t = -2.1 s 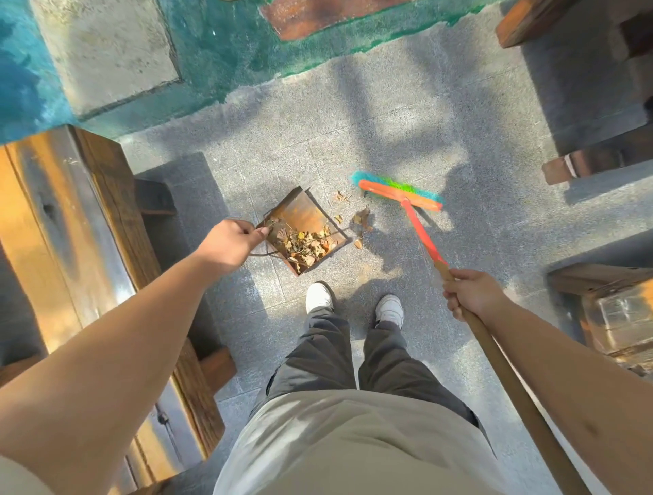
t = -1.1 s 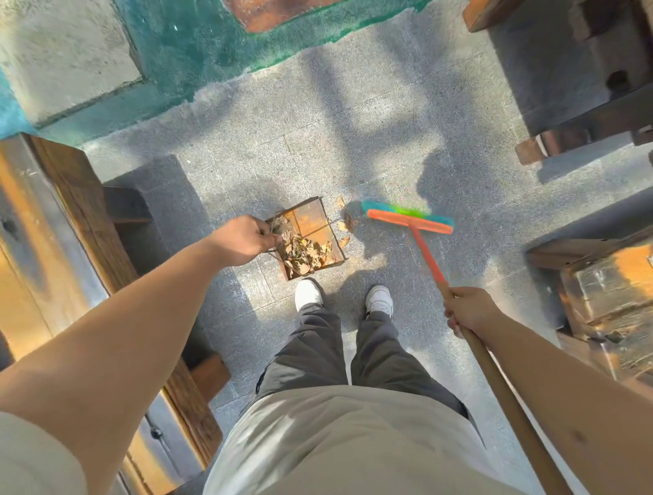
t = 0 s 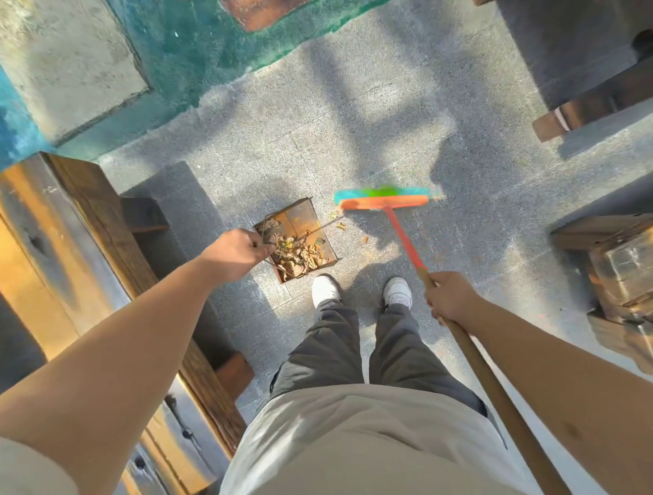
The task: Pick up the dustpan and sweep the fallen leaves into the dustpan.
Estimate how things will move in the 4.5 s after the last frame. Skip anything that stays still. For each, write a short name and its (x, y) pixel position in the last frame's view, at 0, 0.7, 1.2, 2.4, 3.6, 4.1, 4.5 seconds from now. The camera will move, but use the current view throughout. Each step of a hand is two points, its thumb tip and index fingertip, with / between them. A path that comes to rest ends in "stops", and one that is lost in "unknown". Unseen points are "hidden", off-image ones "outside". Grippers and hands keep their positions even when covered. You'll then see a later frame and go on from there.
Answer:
rusty metal dustpan: (296, 239) (311, 258) (336, 302) (341, 328) (323, 325) (313, 328) (295, 315)
orange broom with wooden handle: (428, 281) (469, 313) (447, 351) (409, 384) (415, 372) (451, 410) (490, 438)
pile of dry leaves: (294, 254) (314, 273) (339, 314) (341, 335) (327, 332) (319, 342) (292, 332)
left hand: (273, 244)/(254, 262) (286, 265)/(268, 285) (308, 303)/(294, 328) (320, 314)/(320, 331) (298, 317)/(290, 346) (288, 328)/(282, 358) (250, 312)/(251, 342)
right hand: (435, 294)/(424, 292) (472, 332)/(461, 316) (450, 365)/(441, 358) (412, 394)/(403, 389) (420, 385)/(409, 377) (464, 440)/(446, 414) (521, 486)/(487, 448)

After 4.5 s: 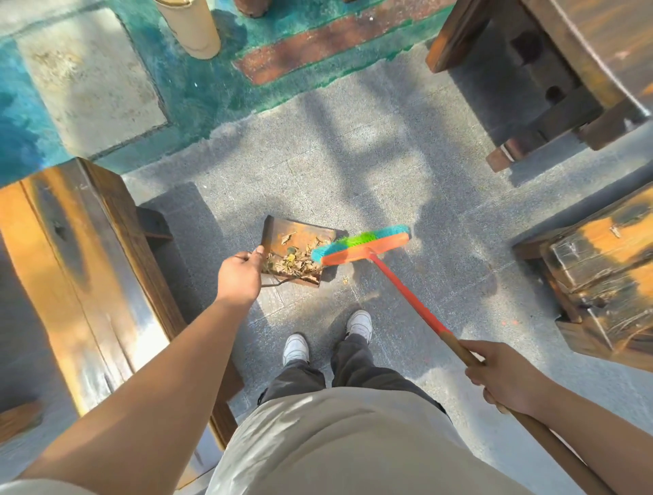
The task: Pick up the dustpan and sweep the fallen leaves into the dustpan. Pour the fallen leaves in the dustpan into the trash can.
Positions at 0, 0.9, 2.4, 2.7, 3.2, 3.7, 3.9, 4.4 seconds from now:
rusty metal dustpan: (296, 250) (213, 84) outside outside outside outside outside outside
orange broom with wooden handle: (451, 340) (390, 103) outside outside outside outside outside outside
pile of dry leaves: (293, 264) (225, 96) outside outside outside outside outside outside
left hand: (261, 246)/(261, 269) (148, 53)/(158, 83) outside outside outside outside outside outside
right hand: (477, 373)/(449, 348) (418, 131)/(397, 112) outside outside outside outside outside outside

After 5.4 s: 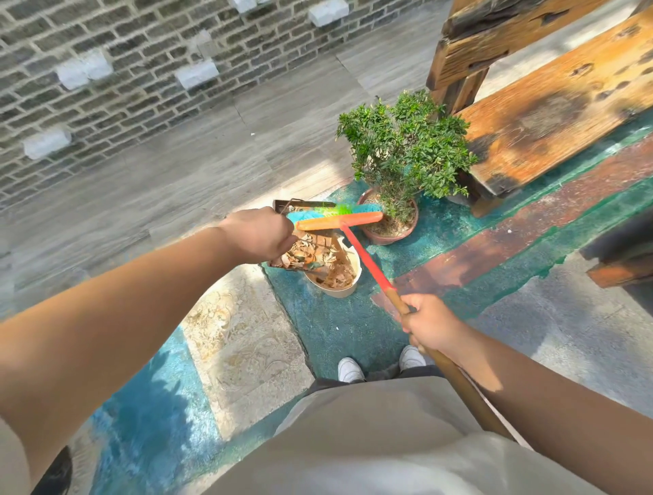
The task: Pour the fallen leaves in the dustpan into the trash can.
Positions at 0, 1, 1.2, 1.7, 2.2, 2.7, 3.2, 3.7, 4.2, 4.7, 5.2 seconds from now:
rusty metal dustpan: (305, 236) (312, 224) (312, 223) (302, 218) (309, 218) (300, 218) (296, 218) (300, 221) (280, 228) (253, 247) (269, 276)
orange broom with wooden handle: (397, 300) (416, 311) (428, 317) (424, 308) (402, 305) (428, 319) (395, 296) (415, 312) (434, 320) (428, 312) (420, 322)
pile of dry leaves: (313, 255) (326, 269) (322, 267) (318, 262) (326, 266) (335, 275) stops
left hand: (295, 232)/(272, 243) (297, 234)/(275, 236) (289, 230)/(266, 236) (283, 227)/(261, 232) (292, 228)/(270, 231) (277, 221)/(259, 228) (278, 215)/(256, 223) (280, 212)/(256, 221) (263, 209)/(240, 222) (216, 203)/(189, 222) (218, 192)/(196, 224)
right hand: (409, 321)/(399, 317) (434, 327)/(418, 326) (449, 340)/(418, 318) (440, 334)/(418, 311) (418, 323)/(396, 315) (449, 345)/(430, 346) (408, 318)/(387, 307) (438, 336)/(406, 299) (456, 348)/(426, 310) (450, 343)/(427, 320) (442, 351)/(422, 324)

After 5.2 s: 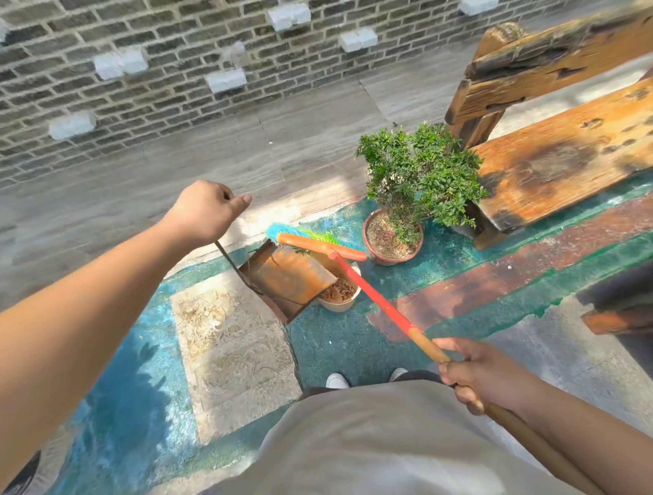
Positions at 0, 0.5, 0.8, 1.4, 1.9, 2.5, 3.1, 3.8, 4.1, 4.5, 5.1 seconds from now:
rusty metal dustpan: (285, 279) (394, 308) (544, 398) outside outside hidden hidden hidden hidden hidden hidden
orange broom with wooden handle: (423, 341) (509, 398) outside outside outside hidden hidden hidden hidden hidden hidden
left hand: (248, 193)/(224, 220) (395, 224)/(372, 248) (584, 301)/(543, 323) outside outside unknown
right hand: (442, 372)/(426, 343) (529, 431)/(509, 400) outside outside outside unknown

